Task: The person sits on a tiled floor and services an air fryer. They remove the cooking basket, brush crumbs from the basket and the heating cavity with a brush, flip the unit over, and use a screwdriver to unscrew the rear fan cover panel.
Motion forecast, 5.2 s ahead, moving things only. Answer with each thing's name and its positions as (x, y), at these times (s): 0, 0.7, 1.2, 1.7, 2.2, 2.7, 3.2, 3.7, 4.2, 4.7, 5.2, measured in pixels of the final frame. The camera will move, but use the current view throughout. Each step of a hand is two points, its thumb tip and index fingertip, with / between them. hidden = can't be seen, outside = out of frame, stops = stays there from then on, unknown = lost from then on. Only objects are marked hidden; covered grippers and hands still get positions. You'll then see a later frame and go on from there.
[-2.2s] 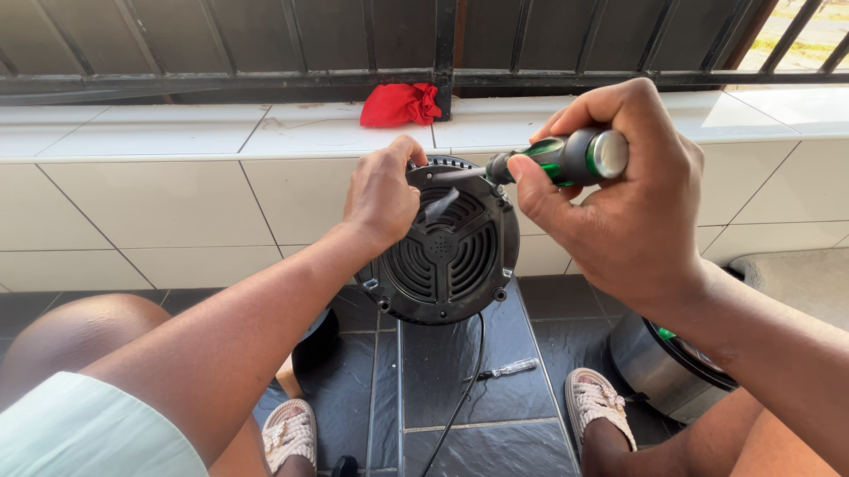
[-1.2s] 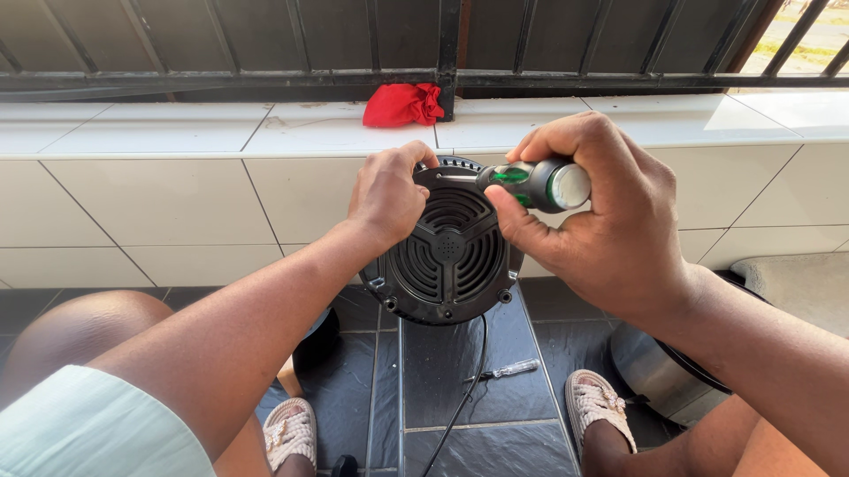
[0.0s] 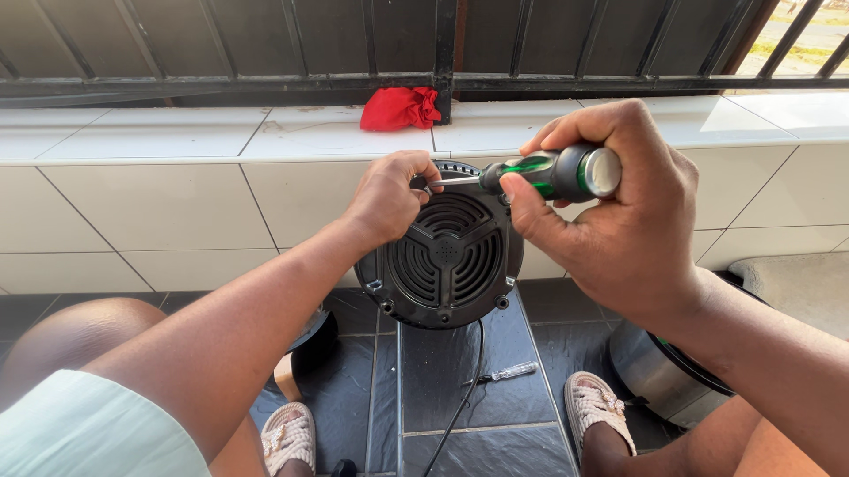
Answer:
green and black screwdriver: (528, 176) (537, 166) (561, 219) (476, 243) (469, 229) (458, 246) (483, 267) (516, 296) (524, 303) (517, 310) (514, 309)
small silver screw: (430, 184) (427, 187) hidden hidden hidden hidden hidden hidden hidden hidden (469, 390)
left hand: (422, 198)/(433, 185) (428, 196)/(429, 191) (422, 191)/(425, 191) (424, 192)/(426, 191) (371, 138)/(380, 155) (379, 155)/(383, 160) (399, 177)/(402, 177) (443, 222)/(439, 221) (465, 381)/(465, 374) (466, 407)/(464, 399) (467, 404)/(466, 381)
right hand: (508, 183)/(558, 145) (532, 167)/(577, 136) (574, 158)/(601, 167) (517, 206)/(520, 211) (512, 196)/(519, 203) (475, 205)/(497, 209) (476, 215)/(479, 192) (488, 260)/(503, 241) (496, 262)/(508, 233) (487, 268)/(502, 240) (484, 268)/(499, 236)

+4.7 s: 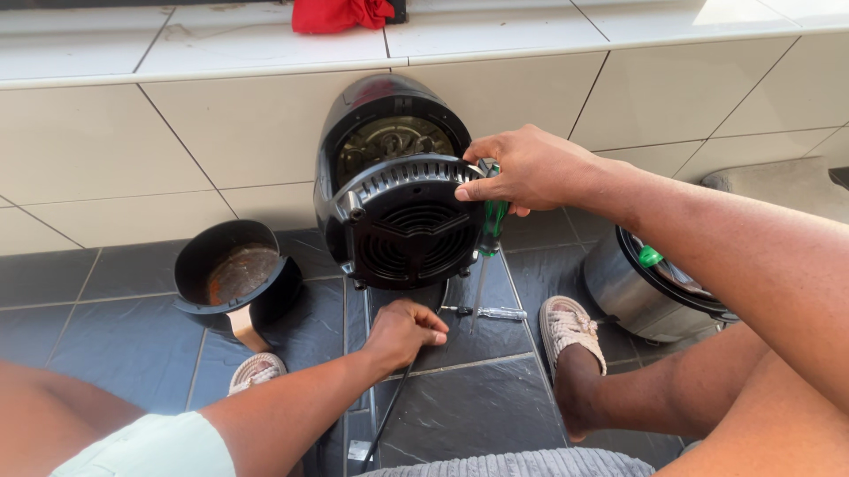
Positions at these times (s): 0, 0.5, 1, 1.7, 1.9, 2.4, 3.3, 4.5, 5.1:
green and black screwdriver: (491, 241) (488, 241) (482, 241) (491, 221) (488, 185) (503, 174) (494, 113) (316, 128) (311, 163)
black air fryer: (401, 189) (399, 189) (401, 190) (401, 192) (389, 196) (379, 206) (372, 200) (312, 263) (303, 318)
left hand: (443, 338)/(441, 330) (443, 335)/(441, 313) (443, 325)/(424, 313) (428, 210)/(420, 161) (414, 207)/(396, 158) (386, 228)/(385, 170) (382, 194)/(374, 157) (250, 256)/(255, 250) (247, 309)/(248, 297)
right hand: (457, 197)/(473, 164) (454, 198)/(469, 160) (452, 197)/(463, 168) (479, 174)/(498, 174) (502, 125)/(522, 144) (539, 131)/(543, 141) (533, 50)/(537, 65) (307, 55)/(324, 69) (306, 118)/(326, 113)

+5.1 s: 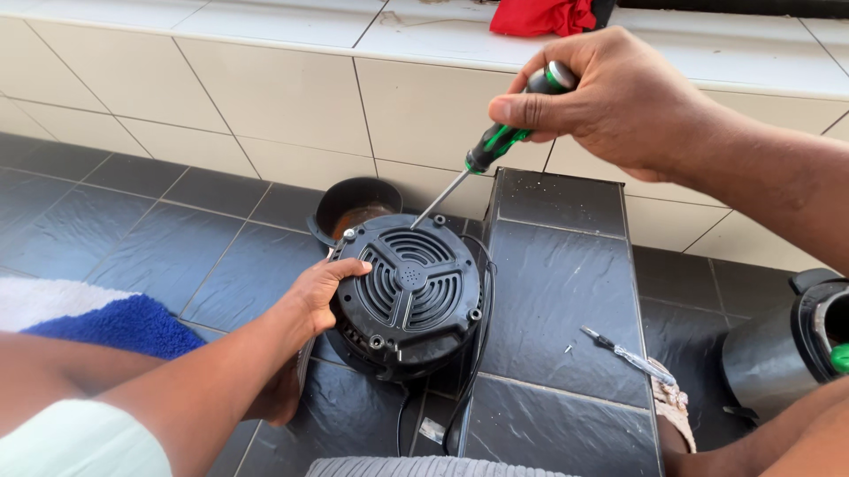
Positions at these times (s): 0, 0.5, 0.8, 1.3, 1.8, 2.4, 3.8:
green and black screwdriver: (484, 155) (470, 155) (483, 161) (425, 190) (432, 190) (456, 193) (439, 220)
black air fryer: (407, 291) (404, 292) (401, 307) (416, 307) (415, 303) (413, 322) (418, 306)
left hand: (366, 267)/(367, 257) (368, 272)/(371, 267) (360, 302)/(357, 283) (382, 295)/(370, 279) (385, 276)/(381, 259) (400, 282)/(409, 250) (403, 270)/(410, 235)
right hand: (500, 113)/(512, 113) (483, 126)/(504, 107) (500, 137)/(517, 111) (438, 185)/(442, 141) (437, 181)/(445, 164) (475, 188)/(470, 165) (429, 247)/(450, 205)

